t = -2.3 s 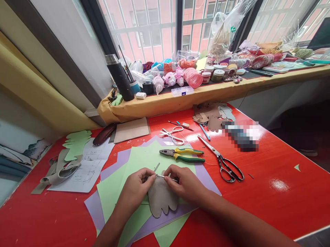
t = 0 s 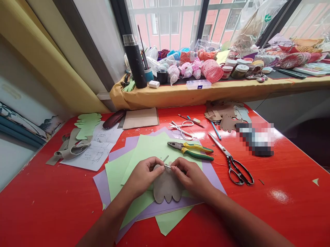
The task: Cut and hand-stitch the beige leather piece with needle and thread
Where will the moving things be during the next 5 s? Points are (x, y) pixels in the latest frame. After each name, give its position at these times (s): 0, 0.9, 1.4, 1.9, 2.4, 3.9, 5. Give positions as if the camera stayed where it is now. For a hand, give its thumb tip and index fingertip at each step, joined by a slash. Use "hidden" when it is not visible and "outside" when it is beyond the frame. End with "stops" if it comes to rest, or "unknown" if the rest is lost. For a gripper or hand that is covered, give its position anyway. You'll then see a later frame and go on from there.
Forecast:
beige leather piece: (167, 185) (166, 187) (166, 186) (166, 187) (166, 188) (142, 199) (166, 193)
thin metal needle tool: (168, 167) (167, 171) (167, 168) (167, 169) (167, 168) (174, 164) (173, 162)
left hand: (165, 167)/(164, 169) (164, 166)/(163, 166) (165, 164)/(162, 167) (164, 165)/(162, 168) (163, 167)/(163, 170) (153, 170)/(150, 175) (173, 167)/(170, 165)
right hand: (172, 167)/(172, 172) (169, 174)/(169, 175) (170, 170)/(170, 174) (169, 171)/(168, 174) (169, 171)/(168, 173) (176, 164)/(176, 170) (175, 163)/(175, 167)

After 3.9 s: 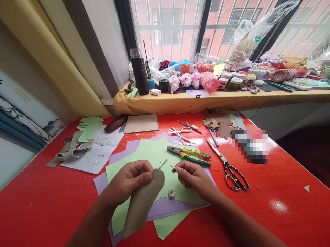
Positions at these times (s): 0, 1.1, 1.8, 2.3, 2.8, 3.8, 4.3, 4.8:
beige leather piece: (144, 200) (166, 196) (166, 190) (164, 192) (162, 194) (163, 193) (163, 195) (163, 191)
thin metal needle tool: (174, 168) (173, 166) (179, 165) (170, 169) stops
left hand: (155, 172)/(151, 178) (173, 171)/(170, 169) (167, 169)/(166, 173) (167, 168)/(165, 170) (167, 167)/(165, 169) (168, 166)/(164, 169) (165, 170)/(167, 175) (168, 167)/(166, 168)
right hand: (176, 168)/(175, 174) (175, 167)/(175, 171) (181, 162)/(181, 166) (173, 170)/(172, 176) (171, 173)/(171, 177) (170, 173)/(169, 177) (170, 175)/(168, 176) (171, 172)/(171, 176)

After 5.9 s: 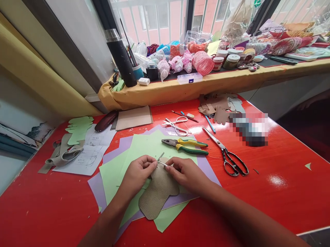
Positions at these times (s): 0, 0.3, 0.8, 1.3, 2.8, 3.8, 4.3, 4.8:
beige leather piece: (159, 189) (159, 189) (159, 191) (161, 193) (163, 187) (160, 185) (162, 187) (164, 185)
left hand: (161, 162)/(157, 165) (161, 162)/(157, 165) (160, 163)/(158, 166) (162, 166)/(163, 169) (161, 165)/(163, 170) (160, 161)/(161, 160) (162, 163)/(165, 164) (161, 158)/(161, 156)
right hand: (167, 167)/(166, 170) (166, 169)/(166, 172) (166, 168)/(166, 172) (166, 168)/(165, 172) (167, 166)/(167, 172) (168, 163)/(168, 165) (169, 164)/(168, 169) (170, 161)/(170, 170)

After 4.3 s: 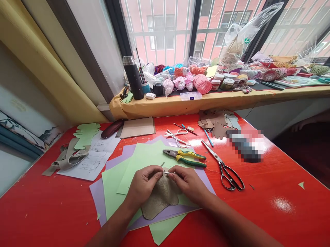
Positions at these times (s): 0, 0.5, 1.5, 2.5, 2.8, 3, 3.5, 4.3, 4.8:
beige leather piece: (161, 195) (163, 193) (157, 189) (170, 191) (169, 192) (169, 192) (170, 192) (164, 193) (160, 193)
thin metal needle tool: (168, 173) (166, 170) (168, 166) (171, 162) (168, 164) (168, 165) (170, 162) (159, 168) (194, 138)
left hand: (163, 171)/(165, 173) (162, 167)/(162, 165) (156, 167)/(154, 171) (166, 173)/(162, 177) (167, 174)/(164, 176) (166, 175)/(164, 178) (164, 177)/(162, 179) (152, 166)/(155, 168) (193, 135)/(191, 138)
right hand: (168, 173)/(167, 178) (170, 170)/(169, 179) (174, 167)/(172, 175) (174, 163)/(177, 172) (172, 165)/(173, 171) (171, 167)/(173, 172) (174, 164)/(174, 168) (170, 174)/(167, 175) (164, 184)/(164, 183)

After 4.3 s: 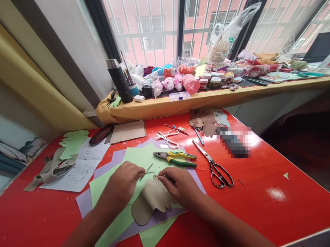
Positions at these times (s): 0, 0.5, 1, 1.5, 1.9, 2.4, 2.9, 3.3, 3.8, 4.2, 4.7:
beige leather piece: (153, 199) (150, 199) (152, 192) (149, 196) (148, 196) (153, 195) (155, 197) (155, 199) (152, 202) (144, 198) (148, 200)
thin metal needle tool: (148, 173) (184, 138) (170, 140) (162, 143) stops
left hand: (141, 171)/(145, 173) (183, 135)/(182, 138) (166, 133)/(166, 135) (155, 141)/(156, 143) (161, 140)/(163, 142) (146, 160)/(146, 161) (148, 185)/(146, 187) (148, 187)/(151, 189) (151, 183)/(155, 182) (145, 181)/(144, 185) (144, 182)/(146, 183)
right hand: (159, 178)/(157, 180) (154, 189)/(154, 188) (151, 201)/(158, 202) (154, 199)/(158, 201) (154, 198)/(158, 199) (160, 182)/(157, 185) (163, 170)/(162, 174) (159, 178)/(157, 170) (158, 177)/(163, 182) (161, 168)/(161, 170) (156, 176)/(163, 180)

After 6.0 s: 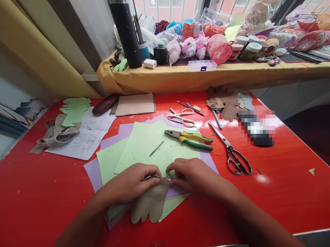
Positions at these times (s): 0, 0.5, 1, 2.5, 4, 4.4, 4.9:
beige leather piece: (150, 202) (155, 197) (160, 183) (163, 177) stops
round metal rivet base: (169, 178) (172, 160) hidden hidden hidden hidden hidden
gray metal punch rod: (157, 148) (157, 148) (157, 148) (157, 148) (157, 148) (157, 139) (148, 130)
left hand: (159, 179)/(161, 188) (163, 175)/(164, 180) (167, 162)/(169, 168) (170, 155)/(169, 158) (172, 157)/(172, 158) (165, 153)/(168, 155) (172, 160)/(174, 156)
right hand: (171, 182)/(166, 176) (173, 162)/(171, 156) (175, 160)/(175, 163) (178, 158)/(178, 160) stops

